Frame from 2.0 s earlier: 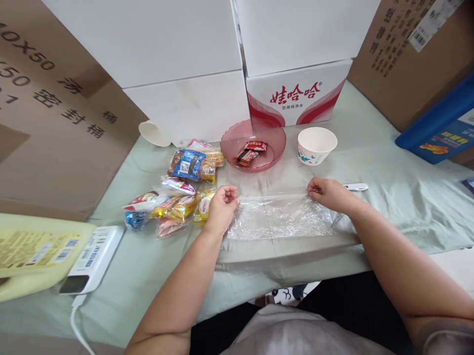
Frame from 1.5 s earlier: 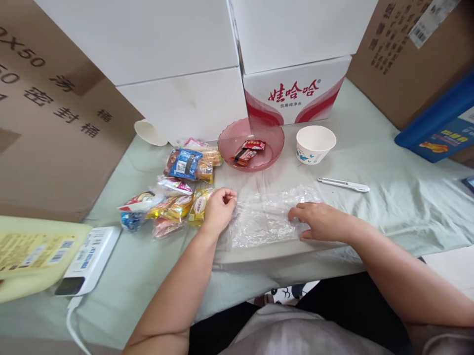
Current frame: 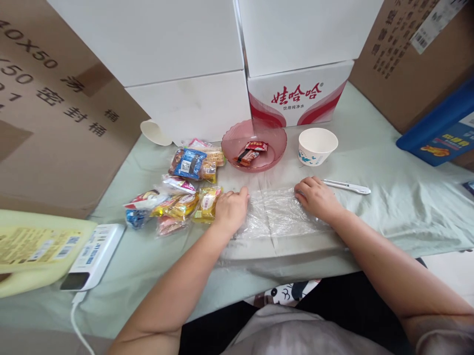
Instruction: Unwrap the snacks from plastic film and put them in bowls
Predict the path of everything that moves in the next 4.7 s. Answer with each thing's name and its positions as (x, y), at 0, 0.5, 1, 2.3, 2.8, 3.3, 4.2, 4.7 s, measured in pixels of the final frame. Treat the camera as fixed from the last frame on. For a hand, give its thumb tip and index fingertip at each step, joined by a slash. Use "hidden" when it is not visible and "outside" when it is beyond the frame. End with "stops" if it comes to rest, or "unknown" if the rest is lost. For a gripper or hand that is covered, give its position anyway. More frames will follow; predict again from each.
clear plastic film: (276, 213) (270, 210) (274, 210) (286, 205) (274, 222) (279, 224) (275, 220) (279, 218)
left hand: (246, 196)/(244, 196) (248, 196)/(246, 195) (251, 235)/(254, 230) (257, 219)/(258, 210) (292, 259)/(287, 235) (277, 238)/(281, 232) (272, 227)/(273, 217) (276, 228)/(281, 222)
right hand: (298, 193)/(296, 193) (282, 214)/(279, 194) (315, 238)/(307, 226) (317, 195)/(317, 192) (326, 241)/(311, 233) (292, 234)/(282, 238) (283, 250)/(278, 238) (285, 244)/(288, 249)

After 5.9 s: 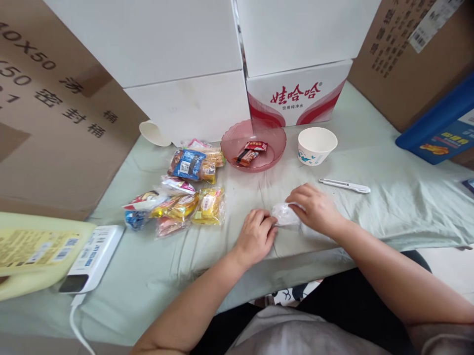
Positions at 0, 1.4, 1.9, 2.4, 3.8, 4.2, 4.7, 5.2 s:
clear plastic film: (284, 214) (315, 146) stops
white utility knife: (346, 185) (335, 181) (288, 217) (279, 216) (334, 194) stops
yellow snack packet: (210, 205) (208, 197) (260, 228) (257, 216) (269, 204) (269, 204) (269, 204) (266, 188)
clear plastic film: (210, 205) (209, 197) (261, 231) (261, 214) (269, 201) (271, 210) (284, 223) (282, 221)
left hand: (274, 227)/(278, 222) (215, 207)/(214, 193) (262, 228)/(265, 218) (257, 226)/(254, 203) (249, 211)/(247, 194) (247, 235)/(252, 239) (265, 232)/(271, 226) (268, 236)/(262, 202)
right hand: (291, 204)/(285, 203) (338, 184)/(334, 179) (294, 218)/(276, 211) (286, 219)/(270, 213) (315, 190)/(311, 172) (318, 223)/(311, 230) (300, 202)/(289, 190) (283, 194)/(276, 187)

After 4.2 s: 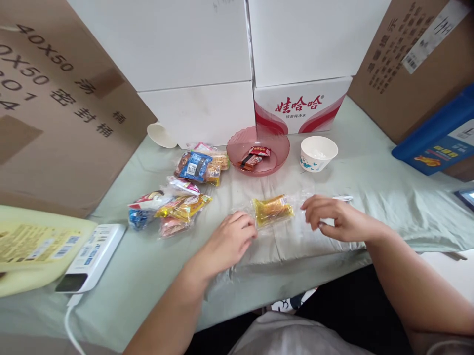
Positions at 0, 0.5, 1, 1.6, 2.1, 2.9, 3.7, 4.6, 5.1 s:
yellow snack packet: (273, 209) (273, 209) (269, 192) (265, 151) stops
clear plastic film: (276, 213) (287, 227) (284, 225) (291, 225) (268, 226) (274, 246) (271, 238) (284, 235) (269, 233)
left hand: (251, 237)/(255, 241) (268, 235)/(273, 230) (270, 240)/(266, 205) (269, 240)/(265, 214) (250, 235)/(246, 236) (241, 269)/(239, 270) (233, 225)/(234, 227) (273, 254)/(278, 228) (243, 223)/(244, 219)
right hand: (320, 227)/(314, 234) (302, 207)/(291, 194) (286, 198)/(279, 192) (291, 167)/(286, 163) (304, 241)/(289, 220) (317, 258)/(315, 263) (301, 216)/(297, 214) (306, 204)/(301, 199) (296, 226)/(289, 219)

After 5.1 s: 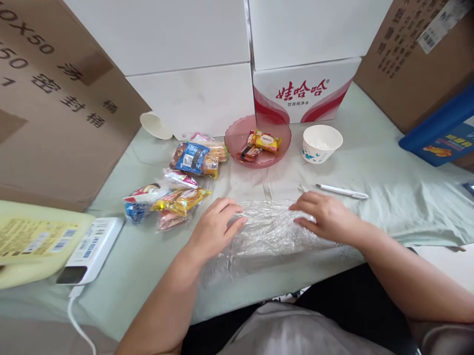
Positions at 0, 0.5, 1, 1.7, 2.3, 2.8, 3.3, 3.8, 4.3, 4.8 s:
clear plastic film: (270, 227) (269, 222) (265, 218) (258, 214) (267, 215) (261, 228) (269, 221) (266, 220) (264, 221) (273, 229)
left hand: (243, 216)/(244, 213) (245, 259)/(244, 240) (233, 241)/(237, 246) (219, 217)/(219, 218) (241, 224)/(235, 210) (291, 255)/(290, 233) (266, 226)/(267, 225) (263, 216)/(257, 198) (261, 211)/(249, 204) (266, 216)/(269, 207)
right hand: (297, 219)/(289, 212) (311, 234)/(305, 237) (301, 248)/(292, 235) (295, 199)/(294, 200) (299, 203)/(299, 205) (300, 238)/(295, 230) (290, 232)/(289, 242) (290, 235)/(281, 239) (279, 242)/(278, 241) (289, 252)/(287, 256)

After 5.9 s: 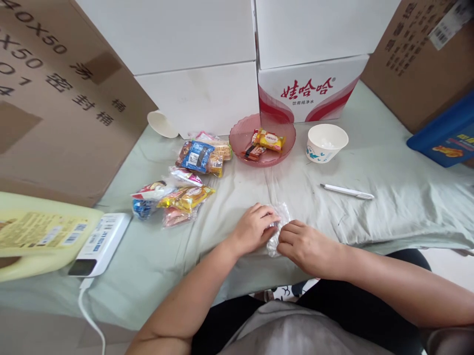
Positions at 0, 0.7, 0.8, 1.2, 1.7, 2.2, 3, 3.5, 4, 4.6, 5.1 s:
white utility knife: (348, 191) (348, 191) (348, 191) (348, 191) (348, 191) (348, 191) (348, 191) (321, 187) (327, 195) (349, 191) (349, 191)
clear plastic film: (278, 228) (277, 220) (276, 219) (271, 216) (319, 143) hidden hidden hidden hidden hidden hidden
blue and brown snack packet: (196, 156) (196, 156) (196, 156) (196, 156) (196, 156) (196, 156) (258, 203) (280, 207) (279, 208) (279, 198) (277, 203)
clear plastic film: (196, 156) (196, 156) (196, 156) (196, 156) (196, 156) (196, 156) (256, 198) (281, 204) (280, 204) (279, 195) (279, 198)
left hand: (278, 226)/(283, 221) (273, 221)/(279, 213) (274, 221)/(275, 213) (271, 221)/(272, 210) (269, 219)/(270, 213) (268, 219)/(270, 213) (224, 192)/(230, 184) (271, 219)/(274, 208) (272, 218)/(268, 198) (244, 200)/(242, 197) (263, 208)/(256, 188)
right hand: (285, 251)/(287, 257) (276, 210)/(280, 209) (277, 209)/(281, 206) (281, 223)/(275, 222) (316, 146)/(315, 147) (250, 128)/(252, 130) (279, 202)/(263, 204) (323, 187)/(315, 186) (327, 193)/(318, 194) (328, 184)/(321, 176) (300, 199)/(294, 193)

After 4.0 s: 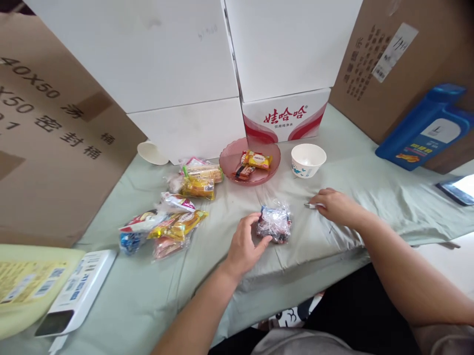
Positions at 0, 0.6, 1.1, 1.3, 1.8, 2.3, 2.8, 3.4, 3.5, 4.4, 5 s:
white utility knife: (315, 206) (332, 202) stops
blue and brown snack packet: (273, 224) (272, 214) (270, 219) (270, 219) (270, 222) (275, 217) (255, 162) (259, 166) stops
clear plastic film: (274, 220) (272, 211) (272, 215) (271, 219) (269, 227) (273, 231) (287, 228) (270, 228) stops
left hand: (267, 235)/(261, 215) (238, 220)/(236, 217) (257, 226)/(249, 207) (251, 244)/(257, 250) (258, 242)/(259, 220) (259, 249)/(257, 217) (259, 248)/(257, 221) (241, 265)/(244, 267) (240, 261)/(241, 267) (229, 227)/(229, 228) (231, 222)/(231, 222)
right hand: (316, 204)/(308, 205) (315, 196)/(308, 189) (291, 213)/(285, 208) (299, 249)/(289, 245) (272, 241)/(267, 207) (285, 228)/(278, 215) (261, 169)/(261, 150) (311, 249)/(304, 252) (313, 245)/(308, 253) (297, 200)/(296, 201) (296, 201)/(297, 201)

